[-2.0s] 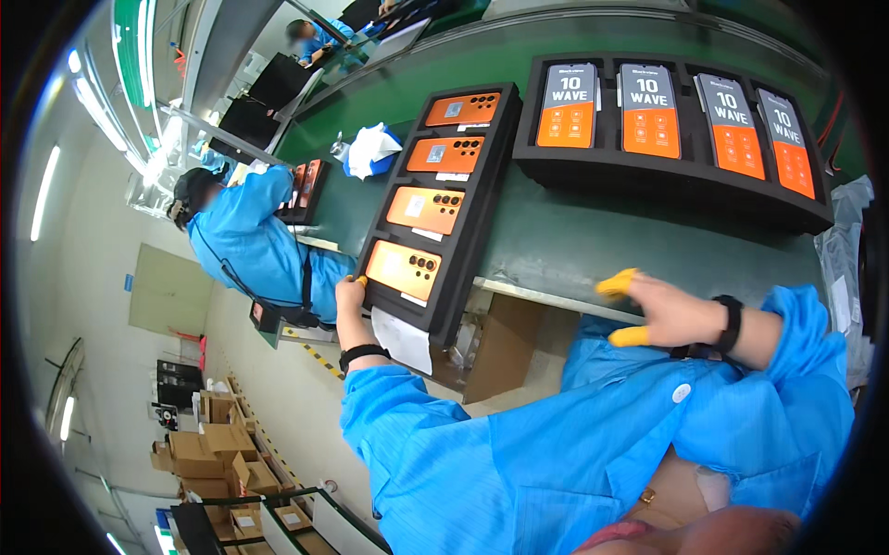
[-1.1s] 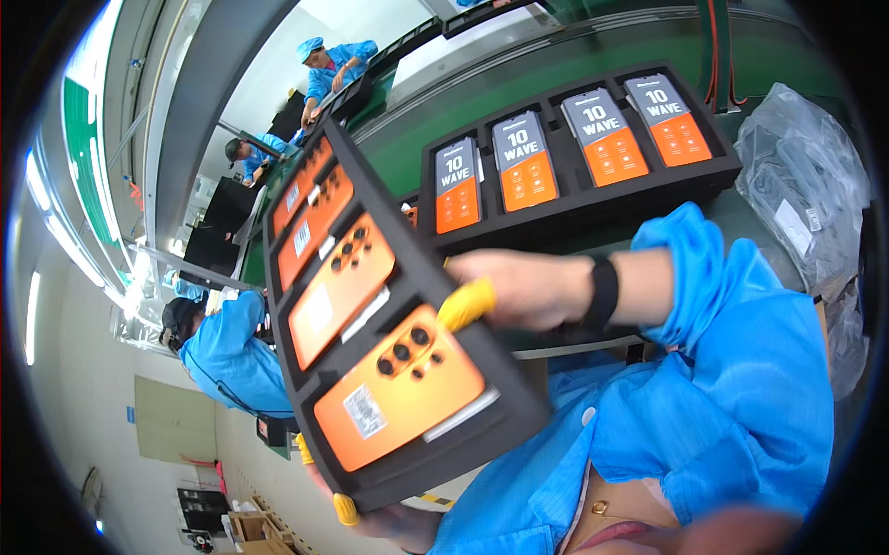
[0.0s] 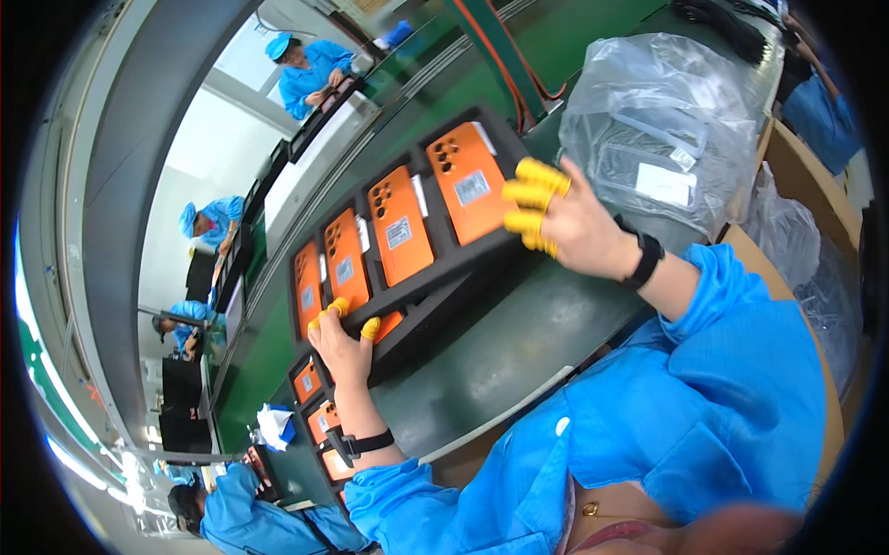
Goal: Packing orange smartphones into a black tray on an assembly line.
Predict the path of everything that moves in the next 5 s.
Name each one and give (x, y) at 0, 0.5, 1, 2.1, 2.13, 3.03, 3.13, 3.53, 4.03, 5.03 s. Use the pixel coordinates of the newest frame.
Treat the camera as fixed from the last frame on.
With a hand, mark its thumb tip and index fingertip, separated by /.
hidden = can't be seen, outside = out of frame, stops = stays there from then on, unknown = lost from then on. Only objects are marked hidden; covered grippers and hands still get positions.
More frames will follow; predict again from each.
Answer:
orange smartphone: (307, 289) (316, 328) (315, 324) (336, 336) (364, 329) (545, 324) (545, 323) (553, 325) (558, 309) (534, 326)
orange smartphone: (346, 261) (355, 283) stops
clear phone case: hidden (632, 170) (534, 288) (530, 333) (530, 333) (541, 332) (541, 331) (543, 326) (557, 312) (532, 328)
left hand: (370, 322)/(341, 306) (406, 326)/(365, 332) (339, 348)/(308, 350) (345, 363)/(335, 339) (380, 362)/(370, 339) (541, 367)/(466, 325) (542, 366)/(465, 325) (547, 367)/(475, 322) (548, 367)/(500, 325) (514, 362)/(492, 344)
right hand: (532, 237)/(517, 219) (620, 200)/(616, 186) (606, 295)/(605, 298) (533, 341)/(518, 292) (524, 337)/(509, 292) (565, 347)/(534, 290) (564, 343)/(530, 308) (572, 338)/(550, 315) (574, 333)/(530, 291) (548, 339)/(527, 277)

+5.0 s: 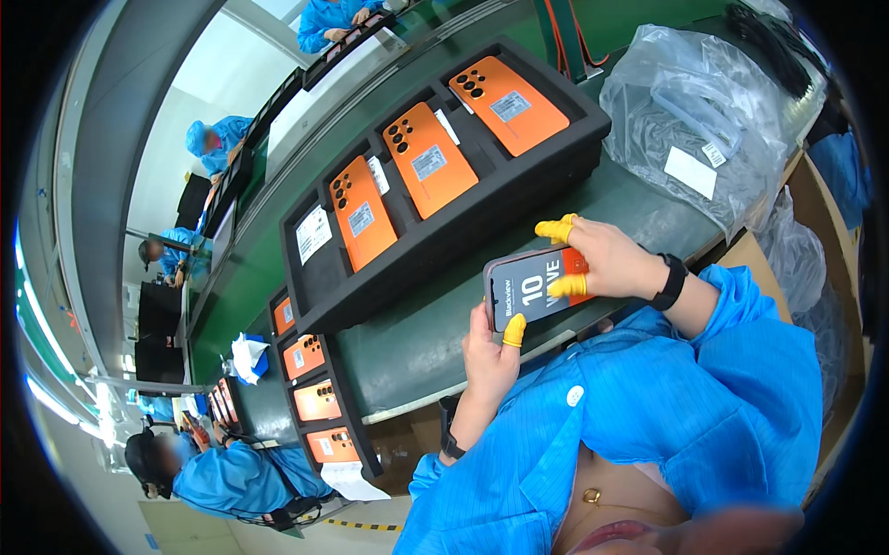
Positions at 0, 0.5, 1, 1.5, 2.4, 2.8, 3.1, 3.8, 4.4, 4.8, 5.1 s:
orange smartphone: (546, 283) (529, 266) (527, 282) (517, 282) (305, 256) (321, 258) (317, 253) (308, 260) (327, 234) stops
orange smartphone: (361, 212) (361, 212) (361, 212) (361, 212) (361, 212) (361, 212) (361, 212) (361, 212) (361, 212) (362, 189) (368, 191)
clear phone case: (546, 283) (530, 265) (527, 281) (509, 284) (301, 258) (319, 258) (312, 255) (305, 258) hidden hidden hidden
clear phone case: hidden hidden hidden hidden hidden hidden hidden (665, 113) (666, 132) (608, 227) (597, 236)
left hand: (518, 317)/(498, 294) (580, 352)/(576, 319) (540, 333)/(523, 312) (535, 325)/(528, 314) (293, 284)/(302, 293) (322, 224)/(299, 219) (293, 241)/(286, 230) (281, 250)/(274, 247) (337, 225)/(311, 207) (371, 218)/(334, 213) (368, 217)/(339, 212)
right hand: (558, 299)/(547, 230) (557, 277)/(536, 258) (547, 297)/(533, 267) (531, 288)/(532, 273) (678, 164)/(685, 142) (715, 126)/(714, 115) (705, 123)/(701, 111) (690, 133)/(690, 127) (663, 172)/(675, 151) (610, 253)/(602, 230) (646, 268)/(624, 264)

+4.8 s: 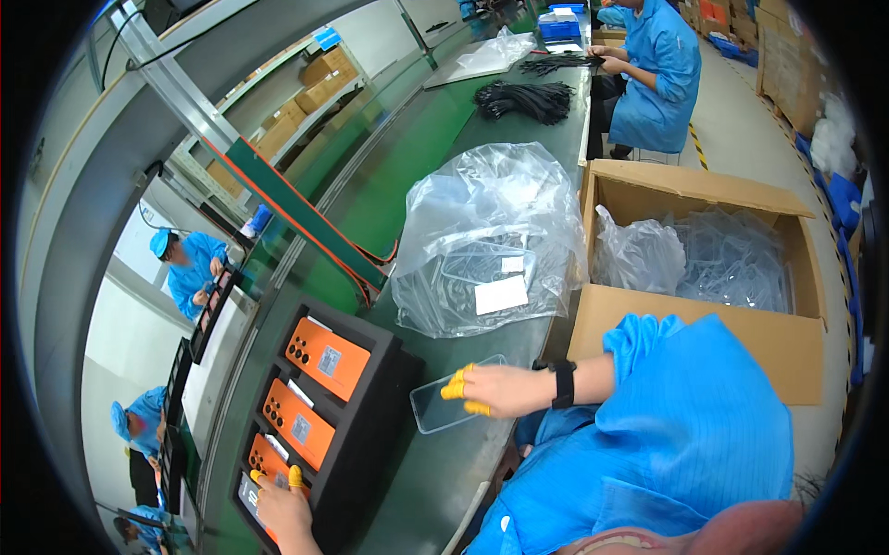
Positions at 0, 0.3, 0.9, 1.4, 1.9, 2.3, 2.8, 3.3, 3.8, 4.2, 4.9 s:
orange smartphone: (271, 462) (276, 462) (269, 502) (410, 456) (439, 448) (435, 457) (432, 450) (419, 464) (305, 479) (271, 470) (281, 475)
clear phone case: (458, 394) (460, 402) (447, 419) (453, 451) (448, 446) (443, 455) (440, 446) (423, 464) (306, 478) (271, 470) hidden
clear phone case: hidden hidden hidden hidden hidden hidden hidden hidden hidden (461, 289) (472, 403)
left hand: (292, 478)/(265, 483) (289, 478)/(268, 481) (267, 514)/(257, 494) (458, 470)/(402, 457) (470, 474)/(403, 464) (469, 482)/(413, 469) (432, 470)/(416, 466) (490, 475)/(468, 457) (330, 516)/(342, 507) (260, 492)/(278, 491) (289, 413)/(278, 415)
right hand: (474, 409)/(455, 399) (516, 393)/(496, 404) (475, 478)/(438, 464) (433, 443)/(416, 433) (483, 447)/(405, 421) (463, 464)/(413, 414) (449, 445)/(430, 413) (433, 473)/(428, 442) (477, 311)/(474, 285) (494, 290)/(481, 276) (466, 399)/(461, 397)

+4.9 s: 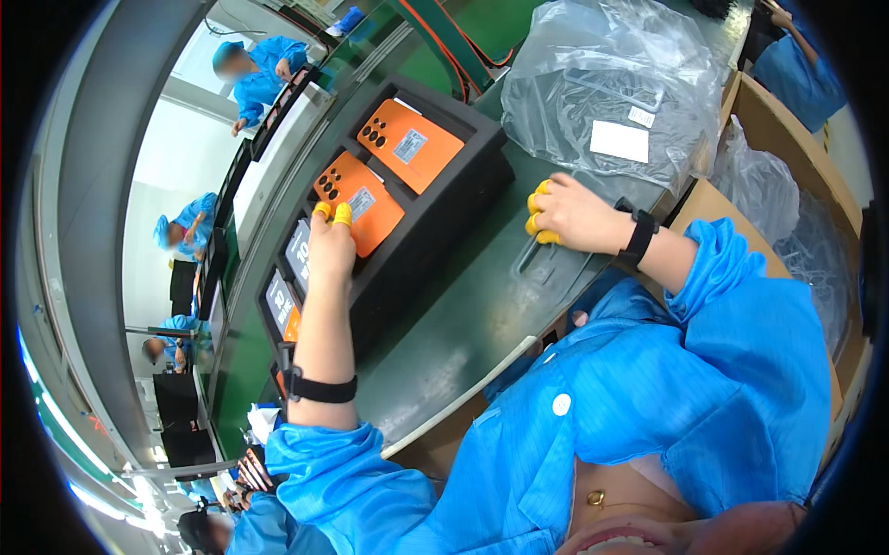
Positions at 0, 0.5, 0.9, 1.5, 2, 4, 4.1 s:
orange smartphone: (360, 203) (359, 254) (529, 258) (519, 285) (502, 277) (347, 221) (348, 220)
clear phone case: (556, 243) (533, 276) (533, 276) (510, 292) (503, 276) (346, 220) (348, 218)
left hand: (341, 205)/(328, 207) (335, 254)/(328, 230) (523, 318)/(467, 273) (530, 340)/(440, 283) (473, 310)/(459, 293) (344, 256)/(334, 290) (344, 253)/(328, 286)
right hand: (544, 237)/(539, 233) (511, 253)/(499, 226) (543, 268)/(539, 255) (547, 323)/(497, 239) (514, 285)/(504, 245) (518, 273)/(516, 251) (513, 274)/(510, 250)

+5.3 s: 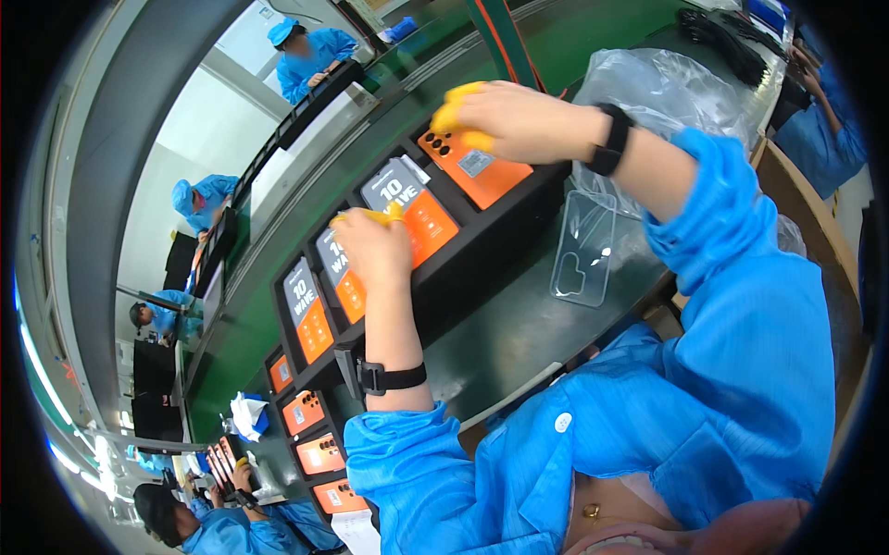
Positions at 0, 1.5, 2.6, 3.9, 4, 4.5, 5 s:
orange smartphone: (476, 164) (476, 164) (521, 320) (539, 325) (538, 326) (532, 334) (488, 78)
clear phone case: (583, 248) (583, 248) (583, 248) (539, 325) (538, 326) (535, 332) (497, 71)
left hand: (382, 214)/(362, 217) (461, 180)/(423, 178) (514, 353)/(452, 315) (526, 346)/(507, 340) (524, 347)/(505, 341) (568, 369)/(563, 337) (511, 381)/(467, 344)
right hand: (473, 137)/(448, 129) (619, 254)/(606, 251) (551, 315)/(551, 301) (558, 325)/(559, 293) (557, 329)/(562, 299) (540, 371)/(529, 332) (479, 83)/(486, 85)

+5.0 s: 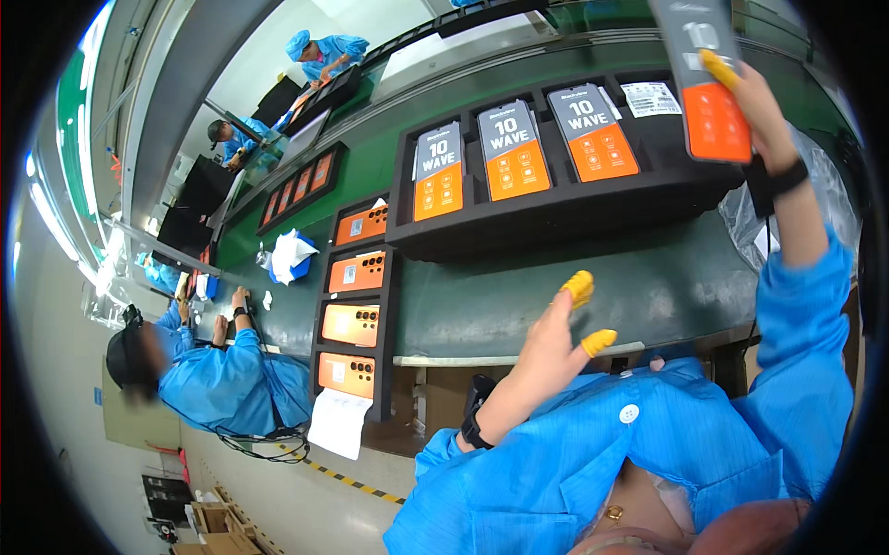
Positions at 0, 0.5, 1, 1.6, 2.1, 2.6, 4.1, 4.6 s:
orange smartphone: (704, 76) (666, 118) stops
clear phone case: (704, 76) (666, 118) (674, 120) hidden hidden hidden hidden hidden
large clear plastic bag with white labels: (785, 208) (785, 208) (785, 208) (785, 208) (763, 216) (776, 197) (798, 215) (798, 215)
small crumpled plastic bag: (818, 368) (818, 368) (818, 368) (818, 368) (818, 368) (818, 368) (818, 368) (846, 353)
left hand: (607, 337)/(587, 281) (533, 341)/(513, 296) (473, 335)/(446, 284) (468, 310)/(423, 279) (641, 320)/(619, 281) (634, 316)/(621, 284) (632, 300)/(613, 268) (637, 303)/(622, 274)
right hand: (704, 75)/(702, 80) (674, 118)/(674, 98) (694, 126)/(697, 118) (818, 193)/(831, 179) (823, 149)/(833, 147) unknown

